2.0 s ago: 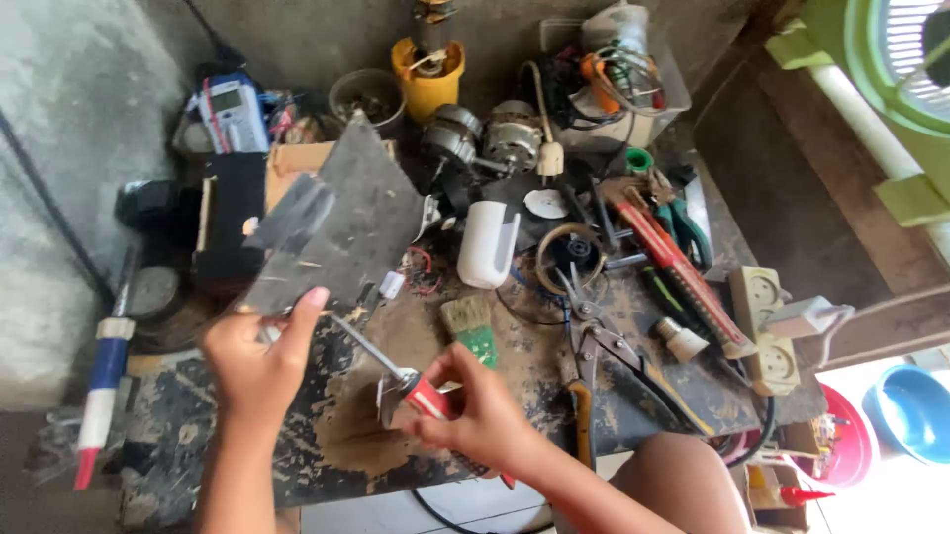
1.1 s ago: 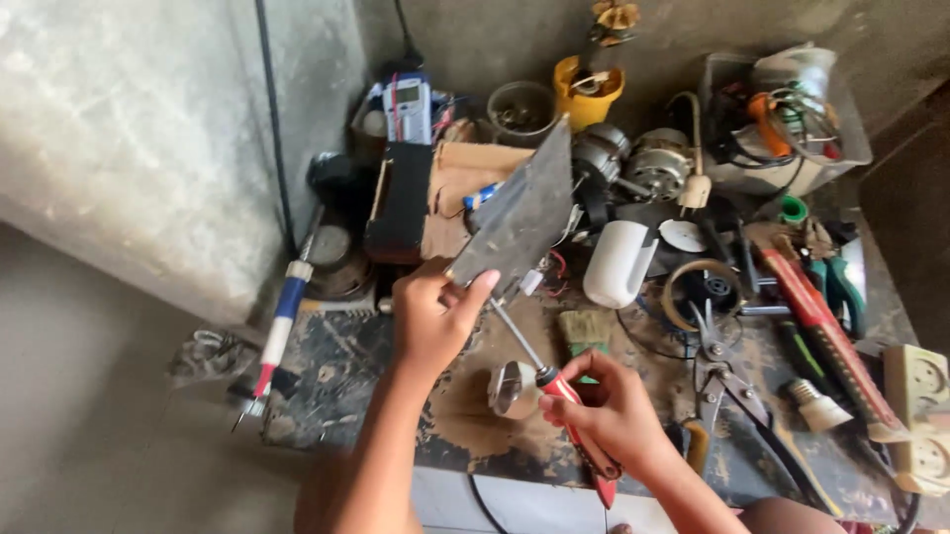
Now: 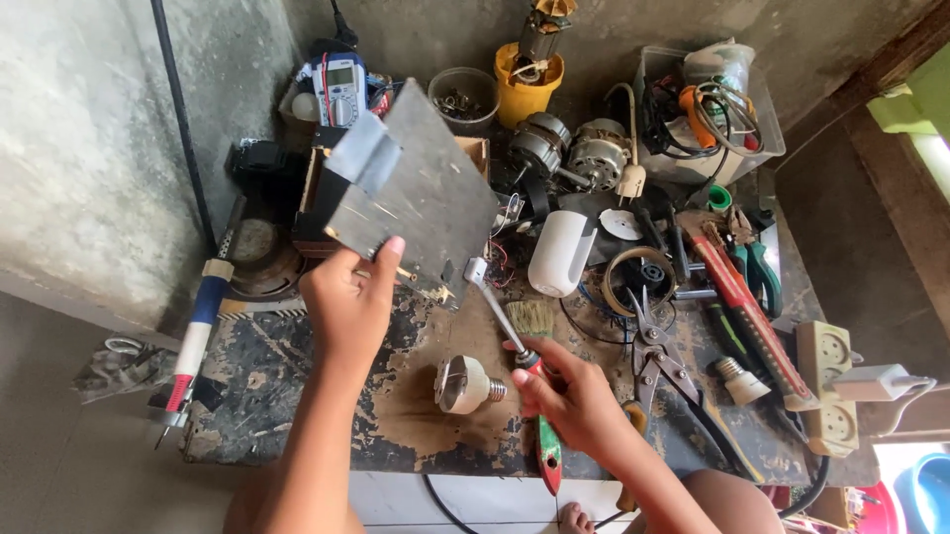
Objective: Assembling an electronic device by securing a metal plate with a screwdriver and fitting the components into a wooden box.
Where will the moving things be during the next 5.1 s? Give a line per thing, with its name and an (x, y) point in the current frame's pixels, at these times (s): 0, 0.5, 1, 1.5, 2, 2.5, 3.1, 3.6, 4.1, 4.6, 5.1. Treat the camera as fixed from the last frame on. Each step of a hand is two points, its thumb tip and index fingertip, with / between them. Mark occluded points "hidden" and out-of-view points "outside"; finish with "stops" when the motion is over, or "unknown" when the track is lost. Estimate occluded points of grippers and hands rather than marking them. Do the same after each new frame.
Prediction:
stars-and-stripes handled screwdriver: (531, 363) (563, 368) (550, 389) (559, 355) (536, 327) (517, 350) (522, 337) (524, 333) (493, 368) (528, 324) (525, 312)
left hand: (396, 246)/(388, 270) (373, 235)/(370, 233) (375, 233)/(373, 248) (381, 232)/(380, 233) (382, 235)/(378, 233) (390, 243)/(380, 244) (388, 242)/(383, 256) stops
right hand: (518, 377)/(511, 351) (592, 374)/(539, 340) (602, 404)/(530, 345) (555, 349)/(528, 319) (523, 361)/(560, 326) (514, 379)/(543, 347) (513, 359)/(542, 336) (516, 361)/(547, 337) (491, 403)/(506, 363) (543, 348)/(539, 314) (558, 356)/(579, 307)

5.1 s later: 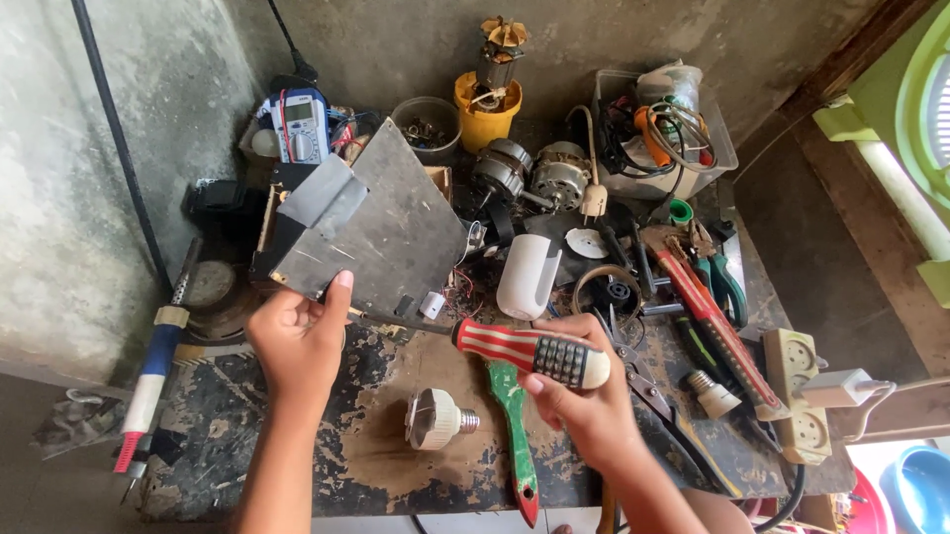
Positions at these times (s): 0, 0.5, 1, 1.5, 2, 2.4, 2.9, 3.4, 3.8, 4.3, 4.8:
right hand: (526, 385)/(544, 332) (554, 378)/(523, 356) (531, 386)/(538, 333) (545, 375)/(543, 341) (534, 369)/(530, 343) (532, 390)/(543, 332) (545, 371)/(536, 341) (535, 377)/(541, 327) (555, 380)/(575, 339) (536, 393)/(553, 352) (551, 389)/(559, 348)

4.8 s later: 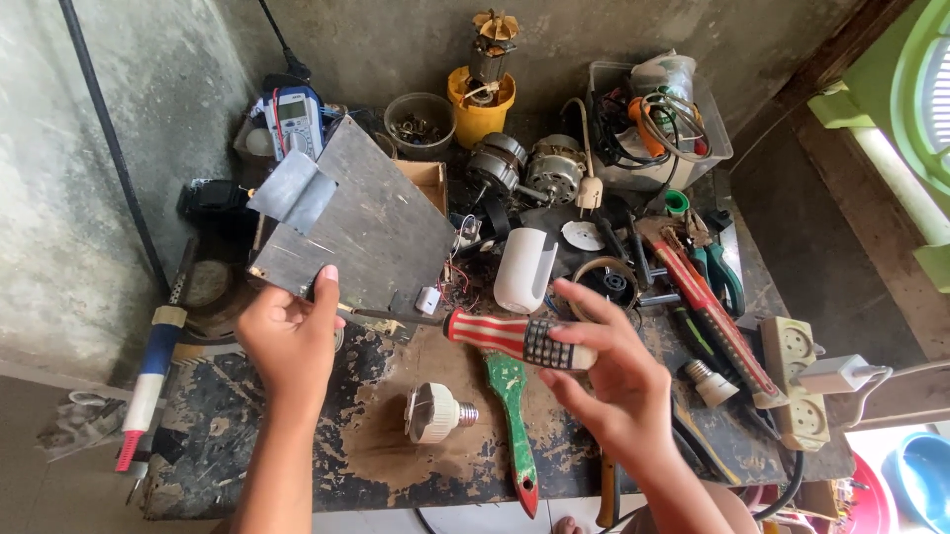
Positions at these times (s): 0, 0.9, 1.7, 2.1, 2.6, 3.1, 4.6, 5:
dark gray panel with metal bracket: (353, 225) (351, 228) (351, 227) (353, 226) (349, 231) (357, 231) (366, 232) (373, 231)
stars-and-stripes handled screwdriver: (481, 331) (479, 320) (482, 319) (480, 346) (485, 374) (485, 380) (454, 420) (447, 426)
left hand: (330, 277)/(328, 289) (328, 278)/(327, 292) (327, 276)/(324, 294) (330, 276)/(328, 293) (335, 278)/(332, 294) (345, 280)/(340, 313) (349, 290)/(345, 300) (347, 290)/(342, 292)
right hand: (544, 382)/(551, 341) (566, 360)/(569, 293) (557, 356)/(575, 286) (531, 370)/(529, 335) (496, 405)/(489, 367) (500, 411)/(485, 370) (448, 437)/(457, 407) (460, 422)/(443, 424)

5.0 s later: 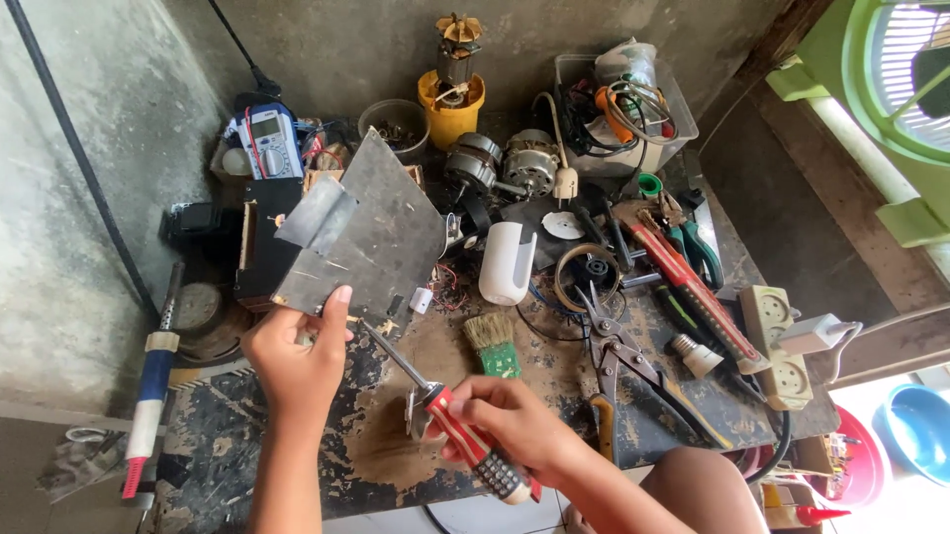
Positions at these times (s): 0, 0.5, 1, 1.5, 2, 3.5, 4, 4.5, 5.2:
stars-and-stripes handled screwdriver: (453, 418) (460, 399) (452, 405) (451, 405) (454, 401) (450, 417) (449, 416) (468, 367) (450, 413)
left hand: (342, 297)/(338, 299) (341, 294)/(334, 304) (340, 295)/(335, 303) (338, 295)/(335, 301) (336, 300)/(330, 301) (337, 299)/(334, 304) (336, 298)/(334, 310) (338, 299)/(336, 312) (336, 301)/(335, 319)
right hand: (464, 413)/(449, 417) (445, 414)/(450, 403) (439, 423)/(456, 404) (438, 420)/(454, 413) (451, 388)/(444, 405) (440, 395)/(442, 405) (439, 395)/(432, 402) (459, 375)/(467, 355) (441, 382)/(440, 366)

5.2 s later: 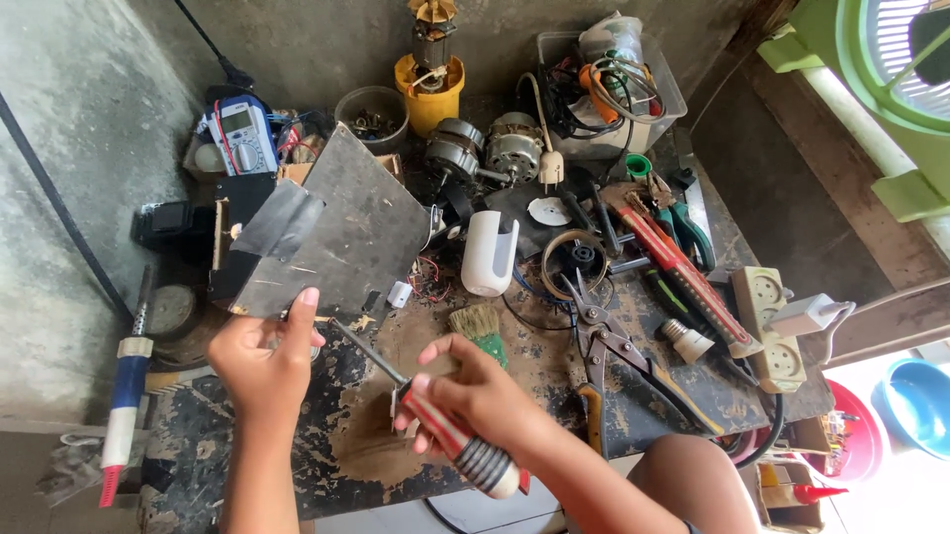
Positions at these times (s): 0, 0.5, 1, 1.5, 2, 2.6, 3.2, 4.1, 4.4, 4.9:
stars-and-stripes handled screwdriver: (430, 412) (448, 362) (429, 378) (445, 391) (457, 359) (452, 374) (451, 360) (440, 341) (440, 340) (432, 334)
left hand: (308, 301)/(309, 320) (315, 304)/(312, 310) (319, 303)/(316, 312) (318, 302)/(315, 304) (314, 303)/(312, 310) (310, 304)/(307, 315) (299, 297)/(299, 310) (298, 298)/(298, 304) stops
right hand: (420, 381)/(419, 365) (440, 373)/(442, 329) (418, 395)/(431, 374) (444, 422)/(408, 324) (470, 381)/(460, 336) (493, 417)/(441, 354) (473, 395)/(464, 349) (482, 407)/(492, 330) (510, 382)/(500, 332) (509, 387)/(513, 322)

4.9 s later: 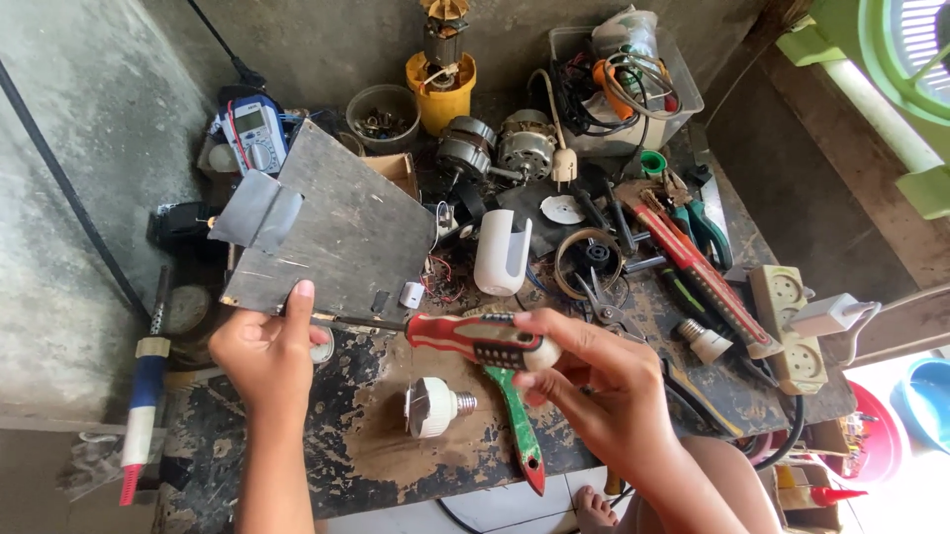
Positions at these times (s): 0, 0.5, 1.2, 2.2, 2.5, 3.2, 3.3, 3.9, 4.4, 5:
stars-and-stripes handled screwdriver: (441, 332) (438, 333) (446, 335) (440, 325) (428, 325) (424, 333) (422, 329) (437, 326) (439, 320) (440, 330)
left hand: (303, 293)/(306, 300) (308, 290)/(311, 304) (304, 290)/(309, 307) (308, 288)/(316, 317) (304, 287)/(312, 311) (309, 289)/(315, 314) stops
right hand: (518, 385)/(522, 320) (523, 402)/(545, 311) (504, 375)/(519, 334) (505, 377)/(521, 306) (499, 373)/(502, 302) (485, 387)/(506, 334) (485, 374)/(501, 305) (499, 366)/(506, 317) (500, 362)/(520, 296) (490, 368)/(509, 311)

